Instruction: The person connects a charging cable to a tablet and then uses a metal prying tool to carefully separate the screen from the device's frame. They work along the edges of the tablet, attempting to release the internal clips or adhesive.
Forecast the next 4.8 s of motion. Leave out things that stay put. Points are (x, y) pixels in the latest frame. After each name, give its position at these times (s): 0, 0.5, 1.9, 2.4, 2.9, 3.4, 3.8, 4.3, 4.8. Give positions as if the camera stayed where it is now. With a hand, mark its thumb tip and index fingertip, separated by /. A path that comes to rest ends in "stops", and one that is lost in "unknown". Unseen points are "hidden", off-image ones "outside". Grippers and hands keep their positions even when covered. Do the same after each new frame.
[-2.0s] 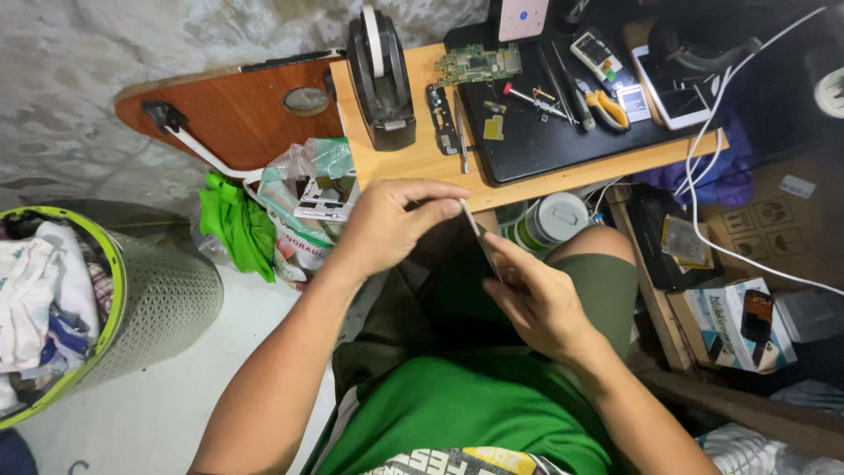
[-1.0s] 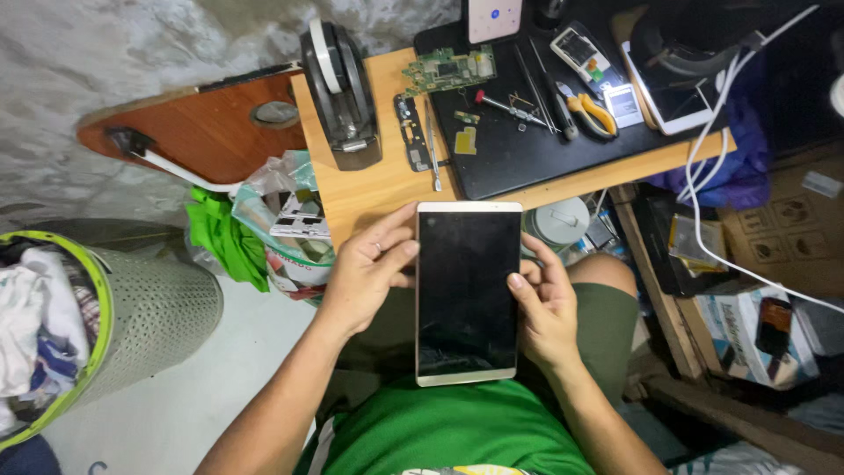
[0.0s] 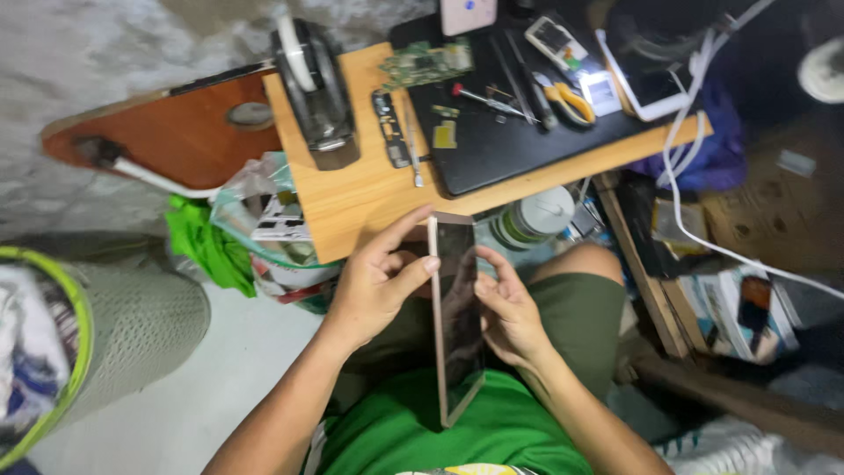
gold tablet with black screen: (456, 314) (453, 302) (411, 222) (506, 317) (490, 313) (462, 287) (555, 322) (550, 327) (498, 322)
white charging cable: (686, 161) (686, 161) (637, 204) (642, 263) (620, 280) (635, 276) (649, 253) (590, 214) (716, 281)
left hand: (434, 266)/(429, 212) (450, 296)/(450, 274) (373, 222)/(385, 201) (438, 325)/(479, 305) (446, 321)/(479, 301) (447, 297)/(451, 283) (522, 319)/(529, 310) (519, 325)/(531, 309) (456, 326)/(481, 306)
right hand: (480, 288)/(476, 252) (498, 282)/(498, 243) (639, 191)/(635, 187) (652, 216)/(646, 207) (615, 262)/(632, 226) (576, 285)/(577, 278) (631, 272)/(645, 262) (523, 371)/(512, 337) (623, 328)/(637, 307)

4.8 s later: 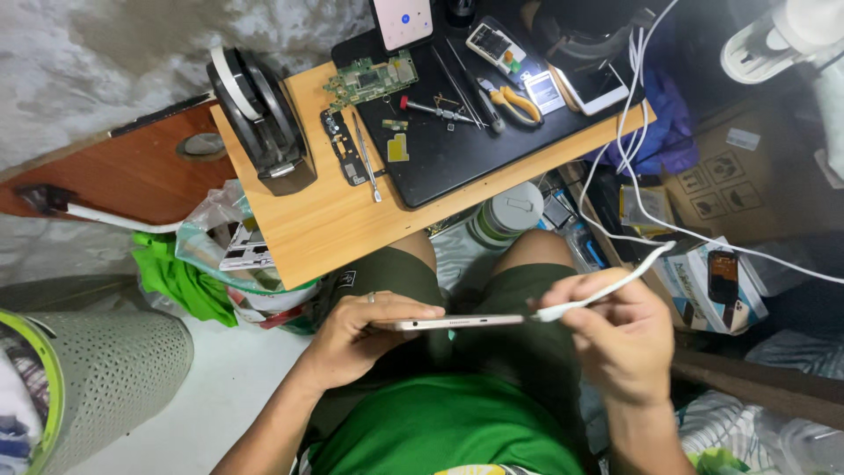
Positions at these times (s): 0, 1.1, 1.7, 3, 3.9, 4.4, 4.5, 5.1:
gold tablet with black screen: (451, 325) (436, 315) (441, 289) (448, 296) (475, 355) (454, 368) (450, 362) (445, 346)
white charging cable: (646, 261) (613, 264) (586, 231) (552, 181) (552, 181) (552, 181) (552, 181) (567, 200)
left hand: (412, 333)/(432, 311) (404, 331)/(424, 307) (412, 306)/(411, 287) (380, 299)/(403, 299) (407, 315)/(451, 311) (394, 305)/(443, 302) (391, 300)/(435, 297) (396, 283)/(431, 291)
right hand: (570, 316)/(581, 294) (496, 301)/(505, 290) (464, 303)/(477, 245) (485, 295)/(477, 268) (520, 343)/(503, 320) (496, 347)/(478, 315) (493, 346)/(477, 312) (497, 235)/(490, 246)

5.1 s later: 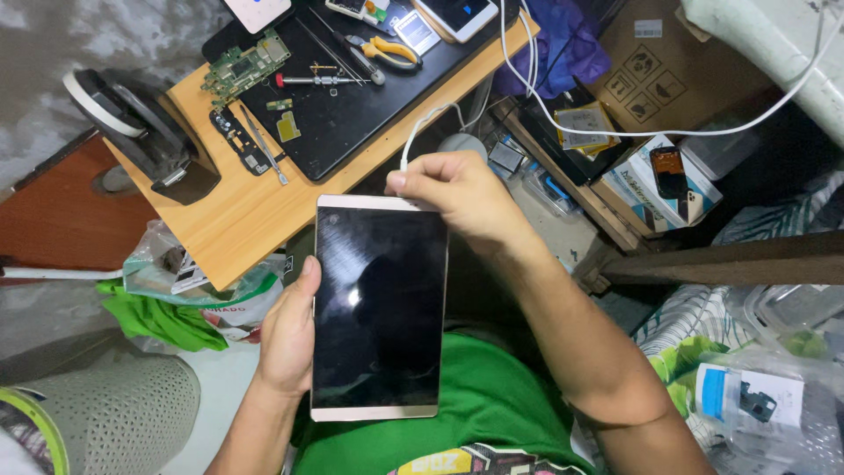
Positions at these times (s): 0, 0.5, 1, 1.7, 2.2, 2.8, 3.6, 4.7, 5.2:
gold tablet with black screen: (380, 307) (373, 309) (373, 308) (382, 312) (395, 308) (390, 309) (393, 292) (384, 307) (352, 286)
white charging cable: (427, 116) (422, 112) (428, 113) (437, 124) (412, 140) (395, 158) (403, 146) (411, 145) (408, 127)
left hand: (309, 258)/(352, 257) (304, 262)/(348, 257) (305, 261)/(350, 260) (311, 268)/(354, 268) (326, 271)/(360, 260) (325, 260)/(361, 250) (334, 244)/(366, 238) (363, 265)/(368, 237) (343, 305)/(374, 244)
right hand: (392, 179)/(393, 194) (385, 192)/(394, 202) (388, 191)/(398, 199) (399, 181)/(409, 203) (414, 182)/(419, 200) (404, 184)/(402, 192) (403, 171)/(408, 179) (392, 185)/(408, 203) (392, 183)/(394, 207)

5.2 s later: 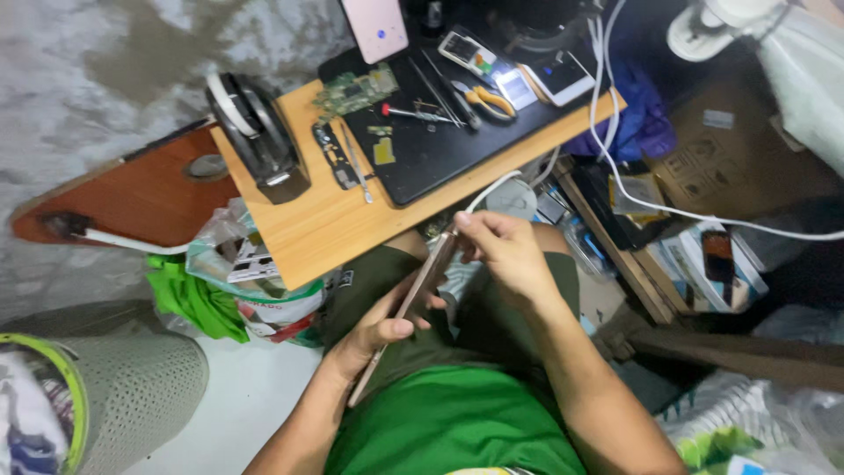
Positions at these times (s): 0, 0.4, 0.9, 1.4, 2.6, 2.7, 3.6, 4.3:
gold tablet with black screen: (409, 306) (392, 305) (401, 306) (417, 309) (398, 285) (401, 277) (432, 316) (432, 309)
white charging cable: (504, 178) (473, 175) (468, 179) (488, 179) (598, 135) stops
left hand: (404, 322)/(433, 270) (350, 279)/(426, 268) (405, 321)/(412, 257) (432, 333)/(416, 257) (406, 282)/(386, 220) (418, 279)/(383, 218) (390, 278)/(394, 254) (391, 285)/(397, 269)
right hand: (464, 219)/(459, 240) (454, 219)/(440, 236) (453, 222)/(440, 223) (462, 218)/(455, 229) (481, 323)/(468, 293) (434, 356)/(423, 303) (448, 305)/(437, 303) (450, 304)/(442, 287)

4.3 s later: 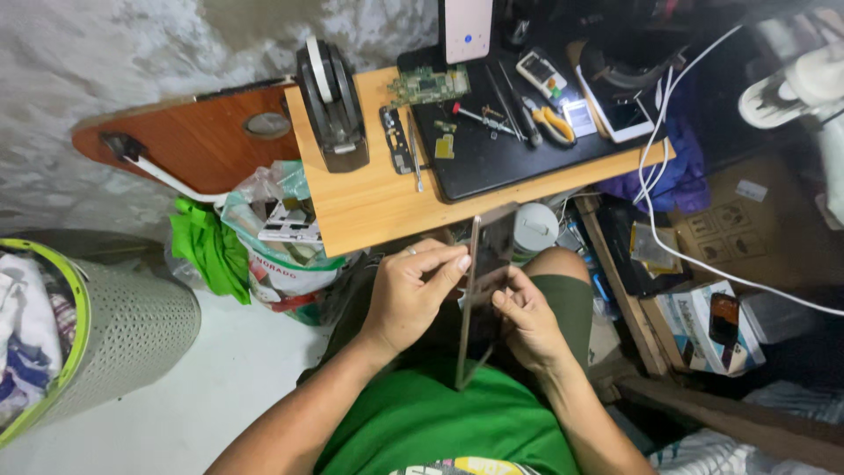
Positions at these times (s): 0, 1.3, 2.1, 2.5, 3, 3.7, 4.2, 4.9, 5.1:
gold tablet with black screen: (484, 293) (399, 297) (428, 283) (427, 288) (429, 292) (435, 285) (444, 290) (463, 273) (451, 264)
metal prying tool: (414, 152) (418, 132) (567, 252) (563, 263) (548, 304) (569, 274) (579, 254) (597, 305) (575, 323)
left hand: (464, 259)/(468, 247) (345, 245)/(377, 246) (376, 237)/(401, 230) (375, 242)/(399, 240) (379, 255)/(391, 276) (389, 260)/(399, 275) (396, 253)/(407, 265) (506, 302)/(436, 213) (490, 294)/(455, 202)
right hand: (494, 294)/(486, 279) (430, 168)/(430, 167) (523, 253)/(529, 248) (517, 256)/(527, 250) (502, 267)/(517, 261) (511, 272)/(520, 266) (525, 273)/(533, 263) (536, 286)/(549, 276) (527, 285)/(541, 283)

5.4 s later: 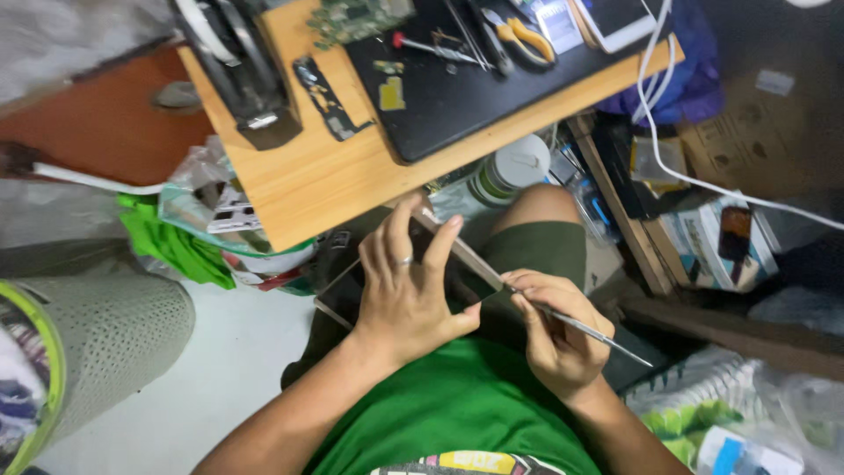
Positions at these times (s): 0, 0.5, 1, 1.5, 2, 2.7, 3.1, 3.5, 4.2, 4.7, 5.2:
gold tablet with black screen: (411, 274) (480, 280) (482, 277) (482, 278) (487, 280) (409, 305) (399, 299) (390, 305) (385, 299) (396, 296) (398, 295)
metal prying tool: (578, 326) (622, 339) (612, 336) (616, 300) (616, 285) (508, 293) (495, 281) (482, 283) (485, 291) (488, 295) (489, 314)
left hand: (477, 304)/(454, 217) (536, 317)/(550, 236) (537, 316)/(552, 233) (537, 316)/(551, 237) (543, 324)/(554, 242) (417, 251)/(360, 211) (391, 267)/(331, 249) (360, 254)/(325, 257) (337, 249)/(326, 255) (352, 241)/(340, 251) (358, 241)/(345, 251)
right hand: (519, 296)/(534, 291) (579, 318)/(588, 314) (578, 307)/(584, 305) (577, 299)/(578, 296) (581, 298)/(583, 297) (474, 298)/(470, 295) (460, 295)/(456, 292) (445, 301)/(442, 295) (441, 304)/(437, 295) (444, 304)/(441, 294) (436, 311)/(435, 303)

